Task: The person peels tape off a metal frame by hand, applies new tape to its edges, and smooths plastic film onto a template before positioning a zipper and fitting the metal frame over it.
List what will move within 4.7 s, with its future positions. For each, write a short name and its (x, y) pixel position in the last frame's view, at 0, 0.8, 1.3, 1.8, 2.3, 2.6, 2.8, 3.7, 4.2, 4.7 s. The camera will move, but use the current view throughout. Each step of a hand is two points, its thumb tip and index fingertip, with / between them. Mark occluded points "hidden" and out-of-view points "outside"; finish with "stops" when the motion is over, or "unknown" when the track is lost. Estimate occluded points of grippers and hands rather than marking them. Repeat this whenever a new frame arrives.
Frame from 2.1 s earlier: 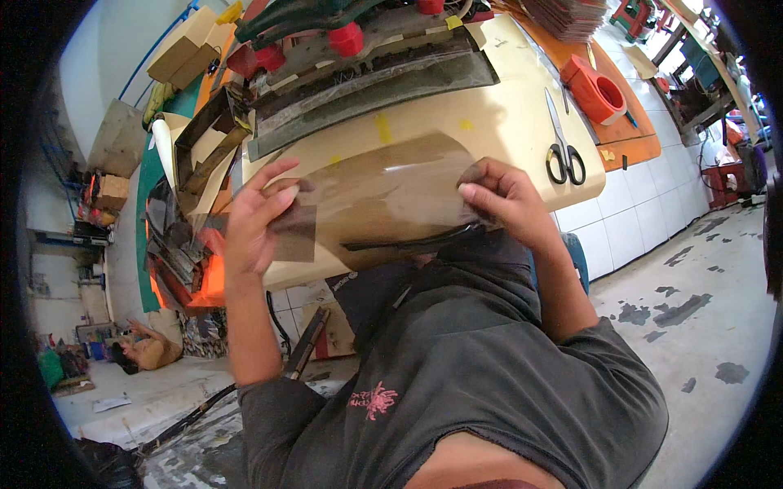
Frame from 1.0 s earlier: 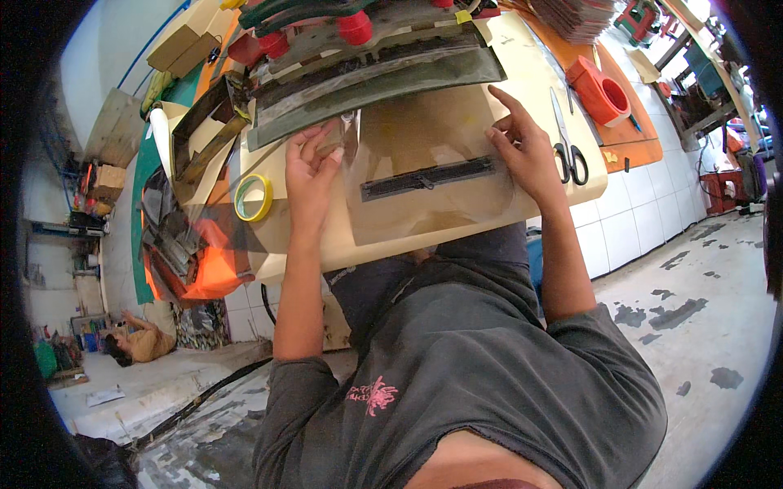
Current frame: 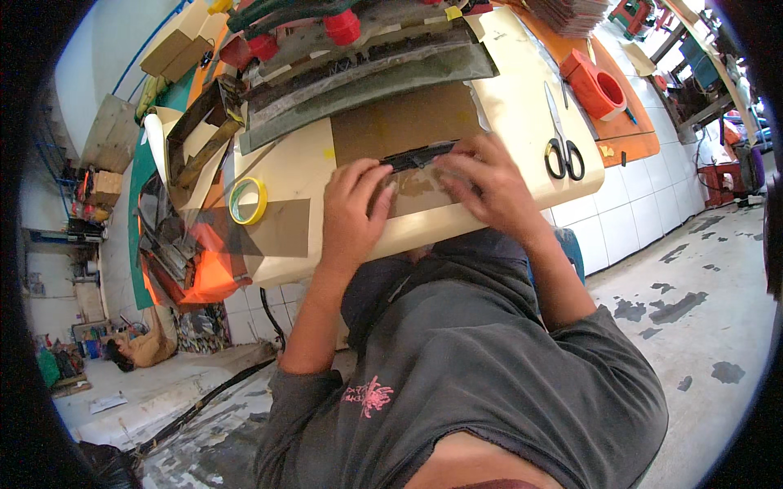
smoky plastic film with black zipper: (412, 148) (416, 149) (404, 126) (401, 118) stops
left hand: (384, 188)/(381, 167) (385, 229)/(380, 201) (377, 200)/(367, 169) (364, 203)/(353, 177) unknown
right hand: (456, 175)/(449, 155) (484, 189)/(485, 162) (461, 170)/(470, 131) (474, 176)/(484, 139) (470, 174)/(481, 135) (470, 173)/(480, 134) (472, 170)/(483, 135) (474, 168)/(480, 136) (481, 166)/(483, 141) (480, 167)/(485, 134)

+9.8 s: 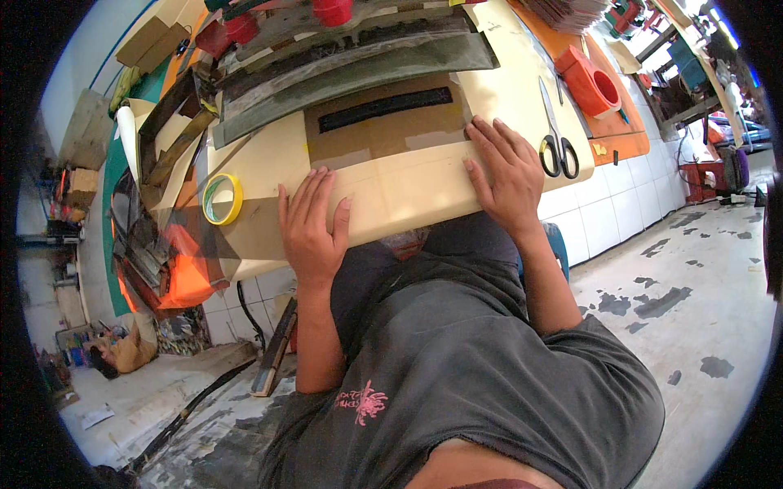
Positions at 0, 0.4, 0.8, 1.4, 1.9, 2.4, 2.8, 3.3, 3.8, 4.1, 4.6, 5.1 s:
smoky plastic film with black zipper: (385, 110) (384, 107) (384, 104) (383, 104) (384, 103) (383, 104) (383, 104) (383, 104) (384, 105) (386, 107) (388, 114) (389, 131)

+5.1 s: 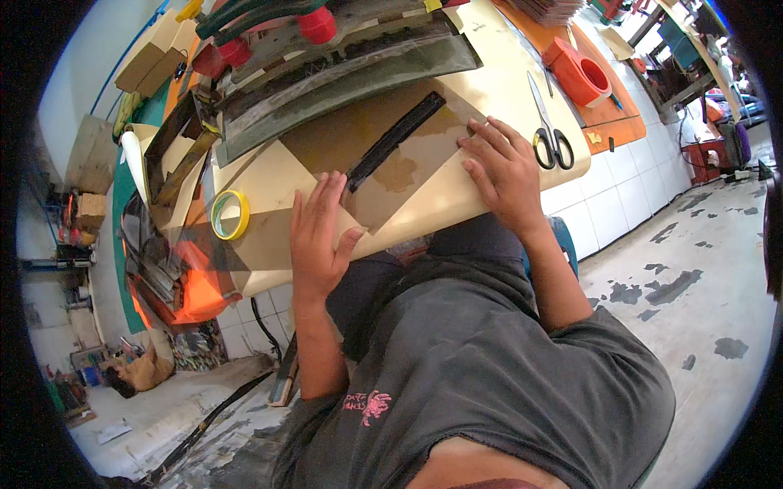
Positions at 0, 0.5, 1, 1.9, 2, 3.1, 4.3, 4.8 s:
smoky plastic film with black zipper: (383, 139) (404, 154) (402, 155) (396, 169) (395, 170) (384, 174) (388, 166) (390, 167)
left hand: (364, 225)/(348, 186) (424, 266)/(417, 219) (383, 231)/(376, 194) (379, 234)/(368, 210) (382, 236)/(372, 213) (425, 237)/(391, 195) (391, 186)/(379, 180) (369, 209)/(357, 187)
right hand: (467, 164)/(466, 140) (477, 138)/(477, 112) (502, 144)/(494, 124) (470, 170)/(467, 159) (469, 167)/(466, 154) (493, 150)/(493, 135) (468, 194)/(475, 172) (470, 200)/(467, 175)

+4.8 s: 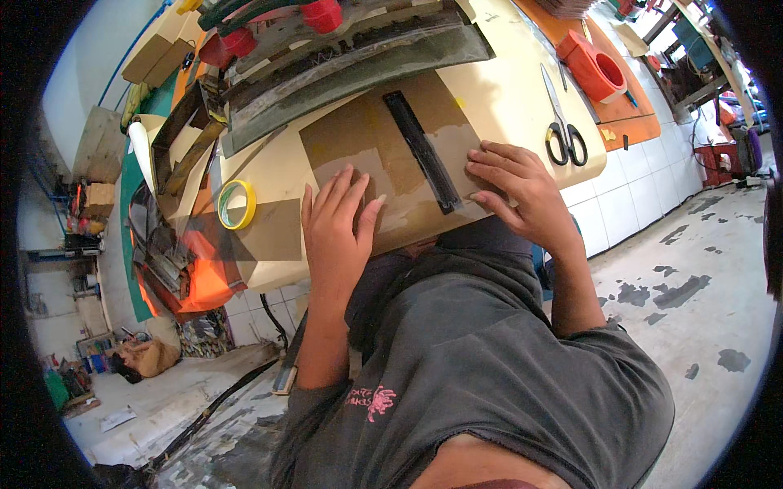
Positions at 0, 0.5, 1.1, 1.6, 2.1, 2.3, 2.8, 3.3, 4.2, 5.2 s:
smoky plastic film with black zipper: (399, 159) (406, 156) (407, 159) (405, 155) (399, 144) (395, 143) (398, 129) (384, 111) (387, 118) (393, 145)
left hand: (377, 202)/(365, 178) (370, 191)/(368, 179) (391, 204)/(374, 184) (373, 167)/(363, 145) (364, 172)/(360, 151) (395, 236)/(395, 208) (380, 213)/(379, 192) (356, 179)/(350, 158) (354, 189)/(354, 178) (363, 207)/(359, 216)
right hand: (480, 194)/(478, 169) (471, 206)/(477, 193) (466, 219)/(472, 206) (443, 245)/(441, 227) (471, 194)/(459, 174) (492, 177)/(488, 147) (483, 181)/(484, 150) (457, 164)/(459, 125) (468, 156)/(475, 142) (481, 159)/(485, 158)

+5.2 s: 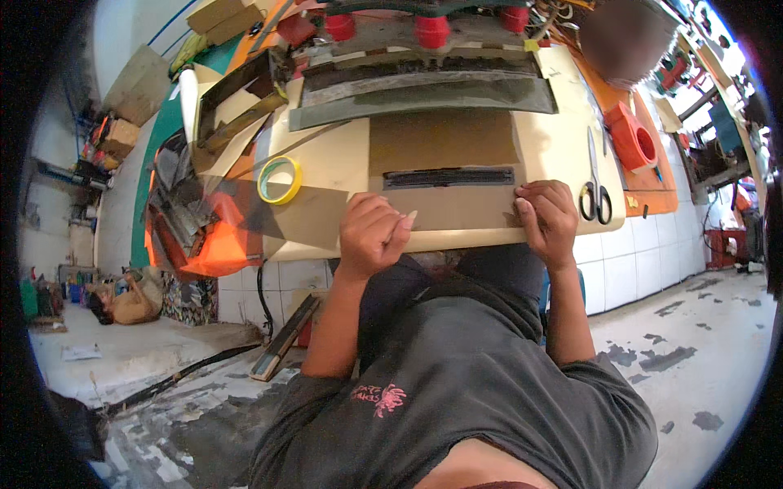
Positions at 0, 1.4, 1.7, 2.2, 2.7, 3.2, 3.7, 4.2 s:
rectangular metal frame: (241, 98) (241, 98) (245, 98) (242, 98) (206, 92) (219, 145) (377, 235) (436, 219)
left hand: (408, 216)/(401, 223) (202, 131)/(226, 128) (222, 107)/(251, 119) (230, 116)/(247, 120) (207, 124)/(218, 118) (212, 207)/(226, 201) (355, 289)/(373, 289) (417, 281)/(436, 290)
right hand: (523, 199)/(525, 199) (527, 195)/(529, 200) (527, 195)/(530, 201) (527, 194)/(529, 199) (525, 193)/(528, 198) (521, 196)/(526, 195) (509, 349)/(507, 336) (459, 352)/(444, 327)

